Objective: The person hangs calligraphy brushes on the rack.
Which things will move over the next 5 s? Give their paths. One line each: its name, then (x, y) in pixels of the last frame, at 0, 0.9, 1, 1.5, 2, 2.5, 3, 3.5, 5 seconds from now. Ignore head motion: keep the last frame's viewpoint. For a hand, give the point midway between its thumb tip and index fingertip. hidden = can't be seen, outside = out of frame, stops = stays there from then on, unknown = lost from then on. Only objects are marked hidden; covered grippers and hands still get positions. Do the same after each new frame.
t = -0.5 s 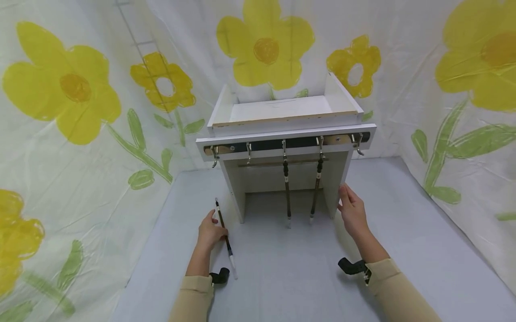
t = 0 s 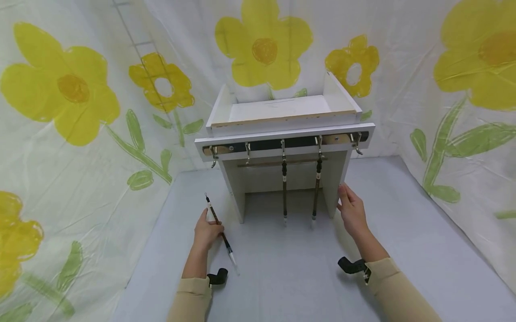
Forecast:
brown calligraphy brush with white tip: (221, 230) (213, 217) (213, 216) (210, 208) (205, 203) (208, 200) (219, 198) (229, 200) (248, 209)
left hand: (210, 219) (206, 208) (205, 206) (202, 198) (199, 194) (205, 191) (216, 192) (228, 195) (247, 205)

